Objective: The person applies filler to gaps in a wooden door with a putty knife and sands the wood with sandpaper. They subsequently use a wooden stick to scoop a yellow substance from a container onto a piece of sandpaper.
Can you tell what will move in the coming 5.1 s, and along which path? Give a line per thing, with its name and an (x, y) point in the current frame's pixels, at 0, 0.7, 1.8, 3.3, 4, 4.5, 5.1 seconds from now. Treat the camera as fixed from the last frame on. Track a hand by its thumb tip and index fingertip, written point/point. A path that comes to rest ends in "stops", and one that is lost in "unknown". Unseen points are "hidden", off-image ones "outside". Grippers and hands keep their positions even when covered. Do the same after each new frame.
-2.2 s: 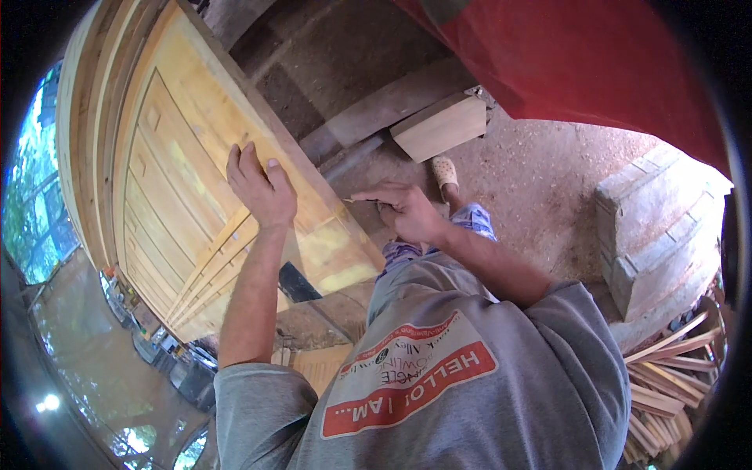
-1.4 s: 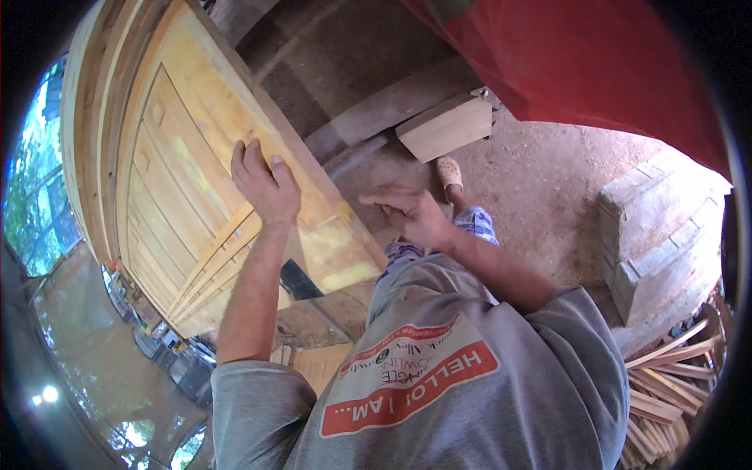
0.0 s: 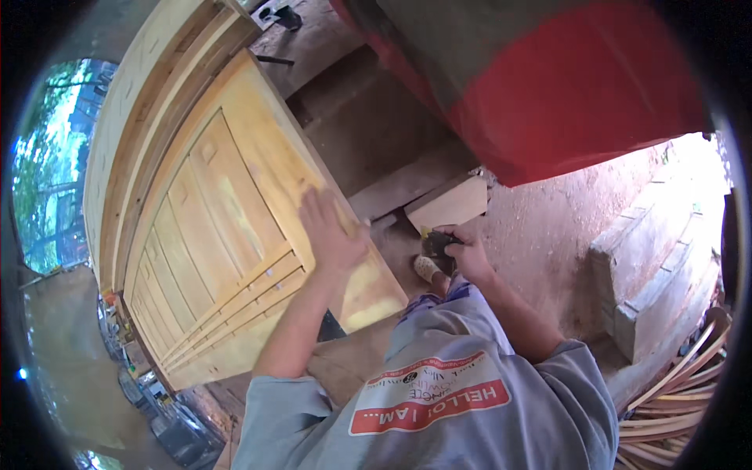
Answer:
putty-smeared metal scraper: (438, 244) (471, 222) (481, 182) (374, 115) (368, 112) (330, 88) (264, 76)
left hand: (343, 214)/(320, 190) (290, 131)/(286, 116) (312, 173)/(289, 161) (241, 82)/(213, 78) (256, 86)/(232, 75) (241, 95)/(231, 92) (248, 114)/(237, 102)
right hand: (446, 250)/(433, 233) (483, 229)/(467, 212) (494, 182)/(481, 163) (384, 111)/(371, 106) (377, 107)/(369, 103) (340, 88)/(327, 83) (278, 78)/(261, 73)

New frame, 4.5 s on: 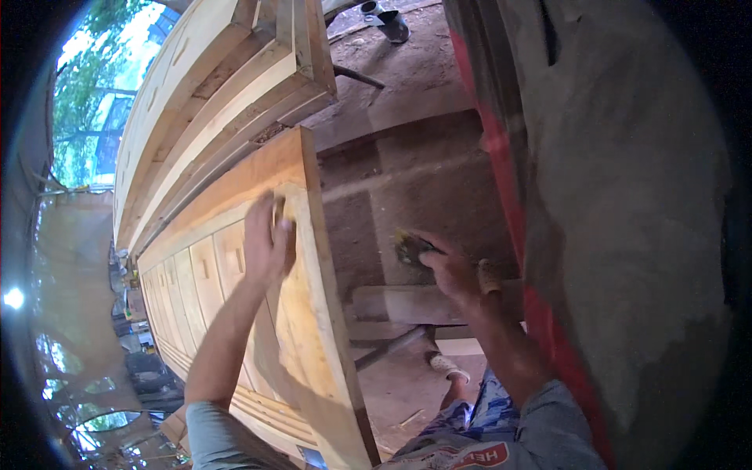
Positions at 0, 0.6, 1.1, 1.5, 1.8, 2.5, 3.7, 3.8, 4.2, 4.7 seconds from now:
putty-smeared metal scraper: (412, 248) (327, 190) (332, 222) (325, 190) (322, 211) (329, 193) (332, 185) (332, 185) (332, 188) (332, 192)
left hand: (286, 220)/(274, 198) (290, 255)/(279, 222) stops
right hand: (424, 259)/(411, 234) (346, 201)/(323, 184) (352, 226)/(330, 209) (340, 200)/(321, 181) (340, 220)/(320, 201) (331, 199)/(319, 184) (365, 211)/(346, 188) (354, 193)/(331, 172) (357, 227)/(335, 209) (335, 208)/(333, 177)

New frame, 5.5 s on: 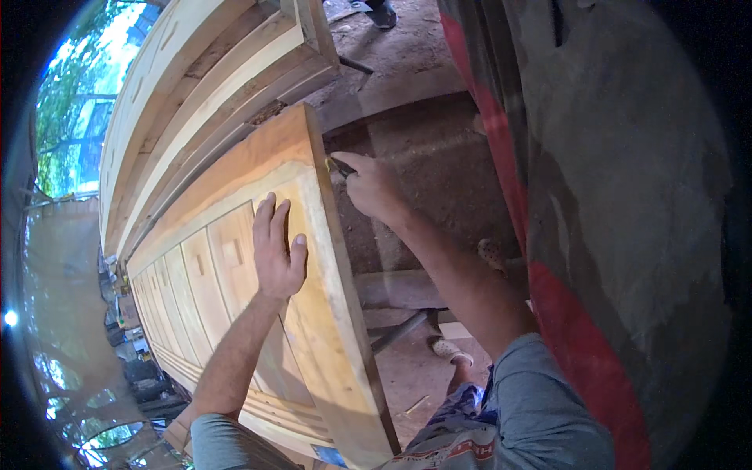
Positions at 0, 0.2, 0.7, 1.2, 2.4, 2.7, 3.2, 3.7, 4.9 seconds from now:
putty-smeared metal scraper: (341, 167) (336, 170) hidden hidden hidden (323, 132) (338, 123) (330, 164) (355, 235)
right hand: (352, 174)/(336, 154) (346, 177)/(328, 157) (365, 209)/(346, 190) (349, 191)/(326, 173) (347, 142)/(328, 128) (334, 134)/(314, 117) (351, 126)/(329, 111) (340, 170)/(322, 151) (365, 233)/(352, 213)

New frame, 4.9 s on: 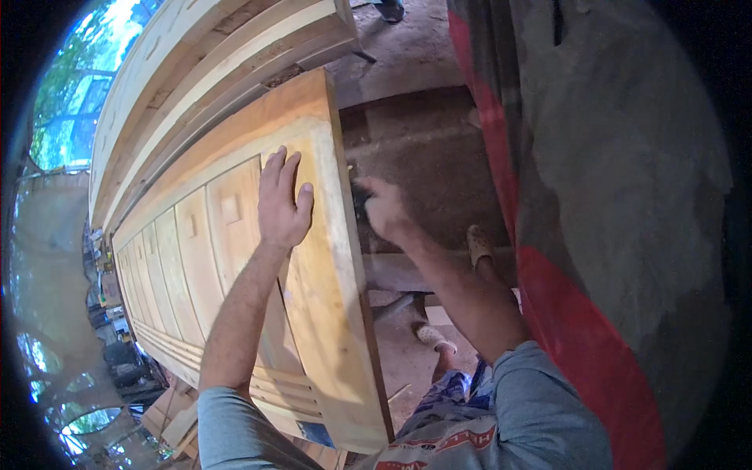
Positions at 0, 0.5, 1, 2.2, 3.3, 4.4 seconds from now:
putty-smeared metal scraper: (358, 197) (411, 228) (428, 316) (411, 385) outside outside
dark flat metal scraper: (315, 434) (315, 434) (315, 434) (316, 432) outside outside
right hand: (368, 196)/(357, 176) (420, 220)/(411, 211) (440, 313)/(436, 295) (437, 378)/(428, 355) outside outside

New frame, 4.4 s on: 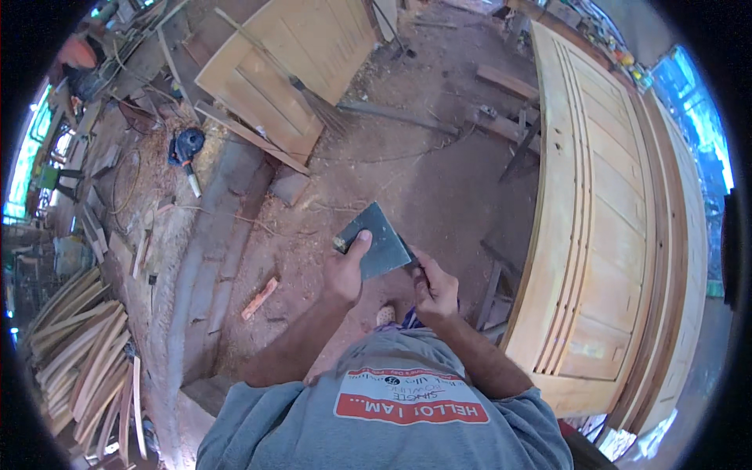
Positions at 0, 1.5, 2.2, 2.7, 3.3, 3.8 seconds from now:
putty-smeared metal scraper: (411, 257) (509, 75) (549, 65) (549, 65) (545, 70) (545, 73)
dark flat metal scraper: (374, 241) (442, 65) (500, 32) (570, 65) (540, 65) (540, 67)
left hand: (367, 233)/(369, 226) (428, 60)/(434, 68) (492, 35)/(491, 36) (539, 73)/(532, 75) (538, 78)/(529, 83) (540, 81)/(532, 84)
right hand: (421, 271)/(415, 246) (522, 77)/(521, 74) (534, 75)/(532, 80) (569, 72)/(572, 75) (542, 75)/(544, 73) (543, 76)/(544, 75)

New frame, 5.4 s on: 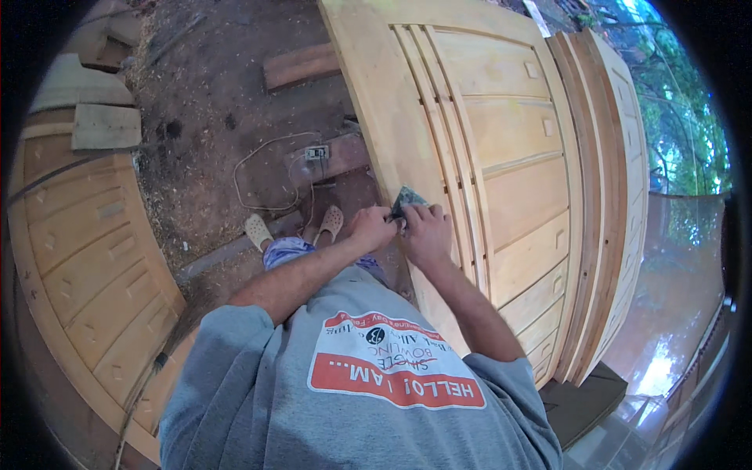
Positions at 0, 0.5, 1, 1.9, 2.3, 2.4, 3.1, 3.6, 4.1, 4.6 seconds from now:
putty-smeared metal scraper: (408, 200) (403, 199) (401, 199) (411, 205) (410, 209) (411, 210) (410, 210) (410, 210) (406, 205) (254, 149)
dark flat metal scraper: (397, 214) (400, 208) (398, 206) (408, 223) (425, 219) (426, 220) (427, 218) (428, 217) (463, 231) (429, 206)
left hand: (400, 222)/(389, 220) (401, 223)/(391, 221) (399, 223)/(391, 219) (403, 222)/(388, 220) (403, 222)/(388, 223) (403, 222)/(387, 224) (403, 223)/(387, 223) (402, 223)/(388, 223) (397, 218)/(387, 220) (249, 166)/(247, 166)
right hand: (406, 226)/(407, 207) (407, 216)/(411, 193) (404, 220)/(410, 190) (416, 236)/(413, 216) (430, 234)/(427, 212) (428, 236)/(429, 217) (432, 232)/(428, 210) (434, 231)/(429, 209) (468, 226)/(470, 218) (336, 171)/(341, 156)

